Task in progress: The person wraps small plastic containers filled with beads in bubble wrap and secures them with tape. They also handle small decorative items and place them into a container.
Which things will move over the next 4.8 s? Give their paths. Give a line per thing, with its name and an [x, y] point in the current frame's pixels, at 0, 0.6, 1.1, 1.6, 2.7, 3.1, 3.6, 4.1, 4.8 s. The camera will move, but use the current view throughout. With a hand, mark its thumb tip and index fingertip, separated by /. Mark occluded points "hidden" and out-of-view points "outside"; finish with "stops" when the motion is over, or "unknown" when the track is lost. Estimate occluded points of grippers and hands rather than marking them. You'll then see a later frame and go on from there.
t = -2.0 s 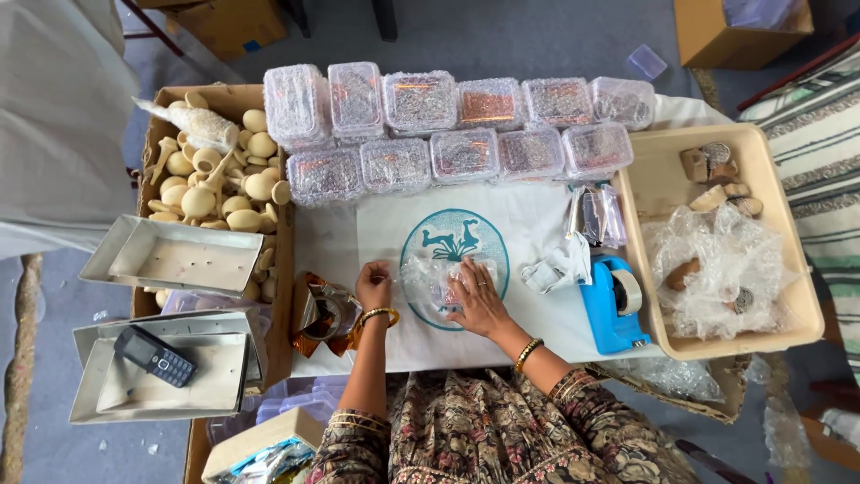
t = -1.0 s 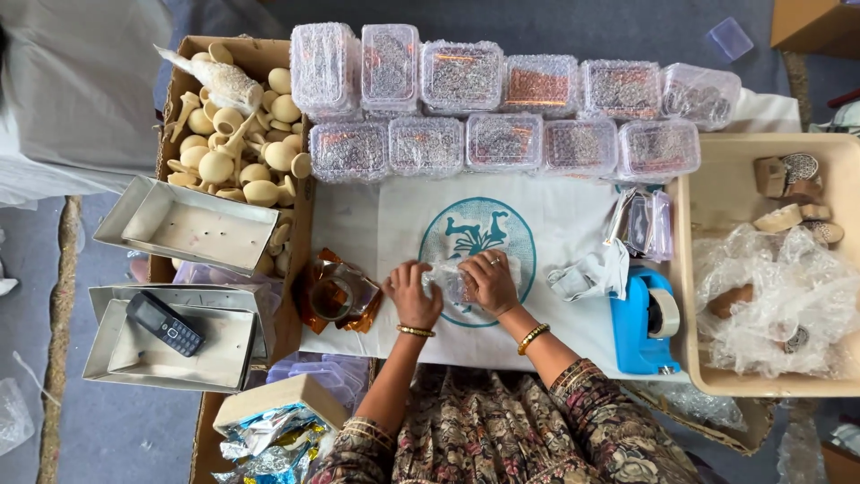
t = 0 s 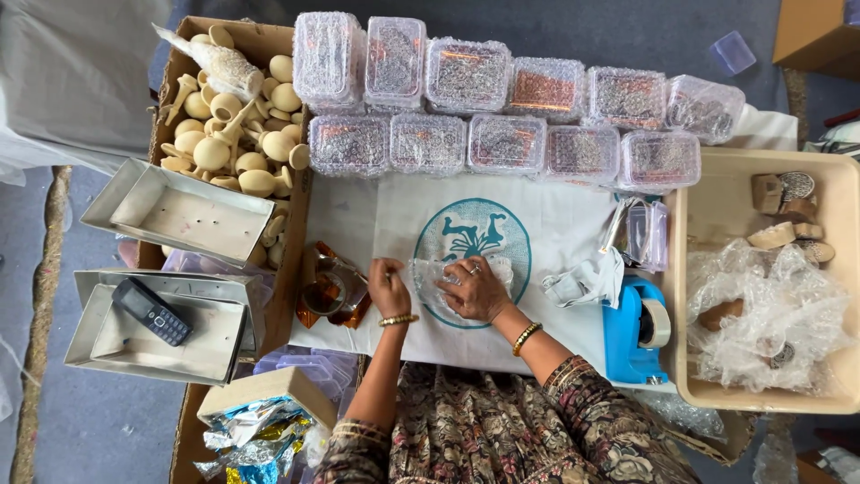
bubble-wrapped plastic bead container: [454, 284] [451, 286] [456, 282] [450, 282] [446, 285] [452, 277] [451, 274] [457, 272] [484, 282]
left hand: [397, 272]/[402, 269] [422, 267]/[421, 273] [416, 263]/[418, 266] [405, 266]/[399, 262] [423, 298]/[421, 294] [427, 277]/[422, 272] [434, 269]/[427, 261] [443, 279]/[440, 257] [482, 300]/[459, 265]
right hand: [443, 297]/[437, 283] [446, 295]/[446, 276] [447, 295]/[446, 276] [443, 293]/[442, 275] [444, 297]/[443, 291] [442, 296]/[439, 284] [456, 289]/[439, 272] [459, 278]/[446, 255] [512, 271]/[495, 244]

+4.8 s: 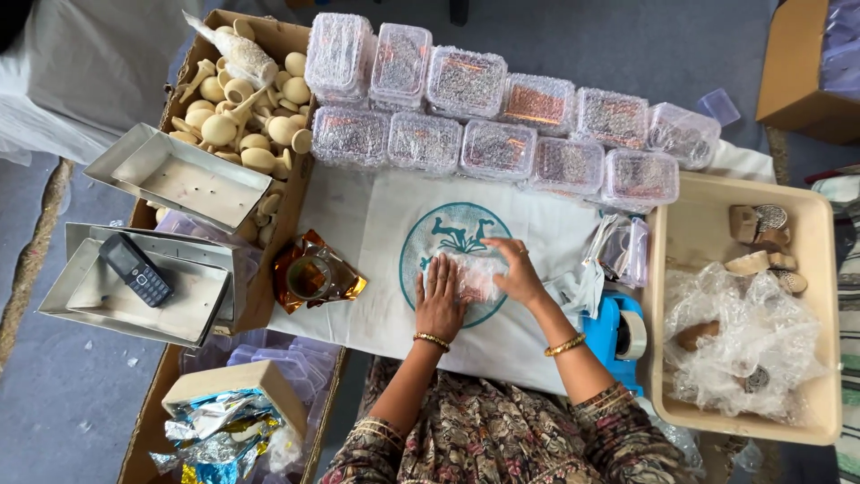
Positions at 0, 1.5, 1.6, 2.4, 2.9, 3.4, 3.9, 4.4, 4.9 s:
left hand: [469, 297]/[450, 260] [449, 287]/[464, 274] [450, 287]/[463, 274] [450, 290]/[466, 278] [448, 292]/[466, 278] [450, 289]/[464, 277] [451, 290]/[462, 276] [455, 295]/[466, 285] [461, 291]/[464, 274]
right hand: [500, 270]/[485, 242] [482, 303]/[483, 299] [478, 300]/[480, 296] [485, 323]/[481, 308] [481, 318]/[483, 315] [470, 321]/[477, 313] [484, 324]/[481, 325] [484, 336]/[481, 342] [462, 301]/[465, 298]

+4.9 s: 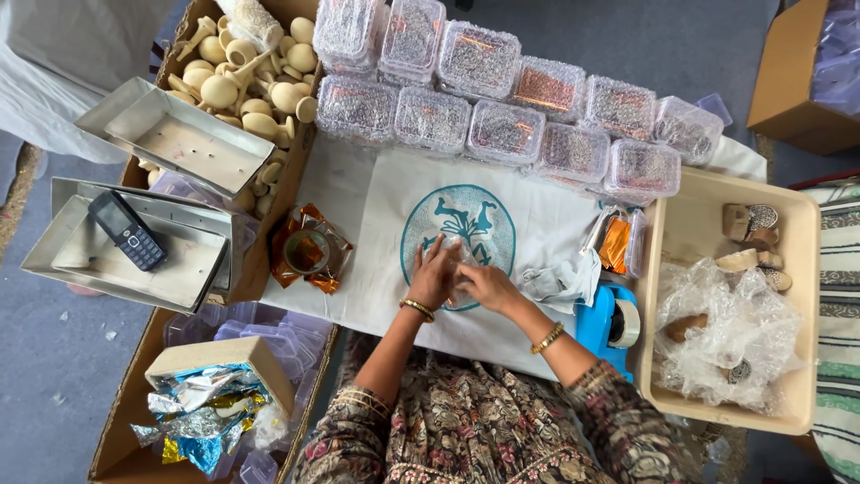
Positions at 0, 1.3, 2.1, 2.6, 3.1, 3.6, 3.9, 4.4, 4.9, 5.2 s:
left hand: [458, 276]/[462, 258] [444, 282]/[449, 273] [455, 290]/[454, 283] [461, 296]/[459, 281] [461, 292]/[458, 285] [460, 295]/[457, 261] [458, 288]/[454, 275] [457, 279]/[441, 244] [451, 274]/[451, 254] [450, 270]/[452, 257]
right hand: [459, 284]/[462, 282] [461, 289]/[466, 287] [473, 303]/[470, 259] [469, 269]/[468, 263] [459, 298]/[463, 259] [461, 279]/[455, 264] [463, 271]/[462, 263] [461, 264]/[456, 240] [460, 259]/[463, 252] [464, 260]/[464, 257]

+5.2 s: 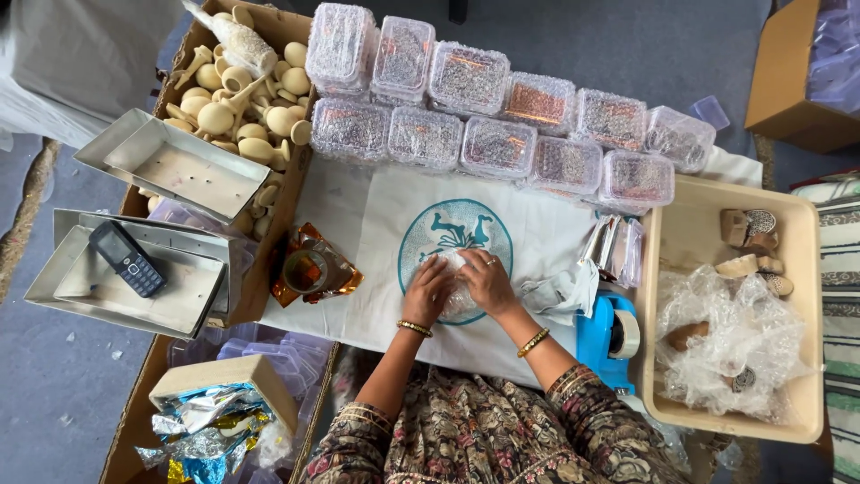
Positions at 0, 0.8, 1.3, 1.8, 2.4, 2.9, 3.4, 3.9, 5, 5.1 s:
bubble-wrapped plastic bead container: [453, 278] [456, 277] [457, 282] [455, 284] [460, 290] [466, 288] [465, 291] [465, 291] [459, 281] [456, 280]
left hand: [450, 286]/[451, 272] [459, 296]/[459, 274] [461, 299]/[460, 281] [454, 294]/[462, 276] [453, 297]/[466, 286] [460, 295]/[471, 288] [460, 297]/[472, 290] [461, 298]/[472, 291] [453, 289]/[452, 259] [453, 288]/[451, 257]
right hand: [464, 275]/[464, 272] [465, 274]/[464, 269] [465, 279]/[463, 271] [471, 289]/[465, 268] [495, 329]/[492, 317] [642, 395]/[649, 386] [615, 386]/[622, 386] [623, 409]/[616, 409] [546, 367]/[554, 348] [517, 344]/[519, 340]

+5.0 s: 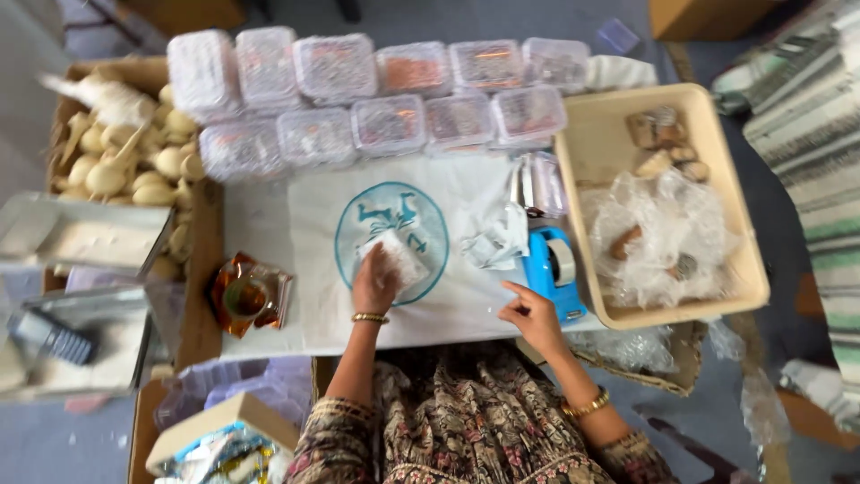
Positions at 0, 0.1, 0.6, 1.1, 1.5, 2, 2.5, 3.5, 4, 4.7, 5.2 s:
left hand: [391, 270]/[378, 243] [391, 270]/[377, 241] [390, 272]/[377, 245] [386, 268]/[379, 245] [385, 268]/[374, 244] [385, 267]/[372, 244] [385, 267]/[371, 244] [381, 275]/[388, 260] [386, 270]/[388, 263] [386, 269]/[384, 260] [385, 269]/[381, 256]
right hand: [497, 314]/[501, 293] [464, 302]/[465, 297] [398, 270]/[395, 263] [400, 262]/[394, 246] [393, 259]/[392, 242] [388, 250]/[386, 247] [391, 255]/[390, 252] [383, 253]/[385, 250] [393, 254]/[387, 256] [394, 256]/[388, 258] [387, 253]/[387, 238]

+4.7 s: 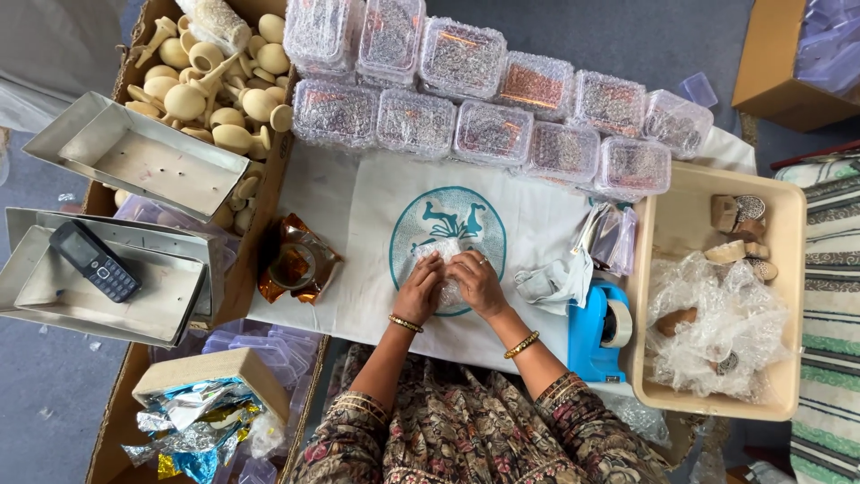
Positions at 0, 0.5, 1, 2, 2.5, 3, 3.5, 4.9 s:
bubble-wrapped plastic bead container: [443, 269] [440, 268] [442, 268] [446, 273] [445, 270] [449, 293] [482, 321] [560, 85]
left hand: [442, 279]/[443, 270] [440, 278]/[442, 264] [443, 280]/[439, 258] [439, 297]/[444, 267] [448, 302]/[441, 260] [425, 293]/[431, 280] [454, 317]/[463, 294] [447, 307]/[446, 250]
right hand: [457, 270]/[451, 270] [443, 260]/[449, 246] [446, 251]/[462, 234] [455, 307]/[461, 269] [472, 299]/[475, 259] [458, 293]/[469, 258] [496, 308]/[493, 289] [570, 88]/[582, 71]

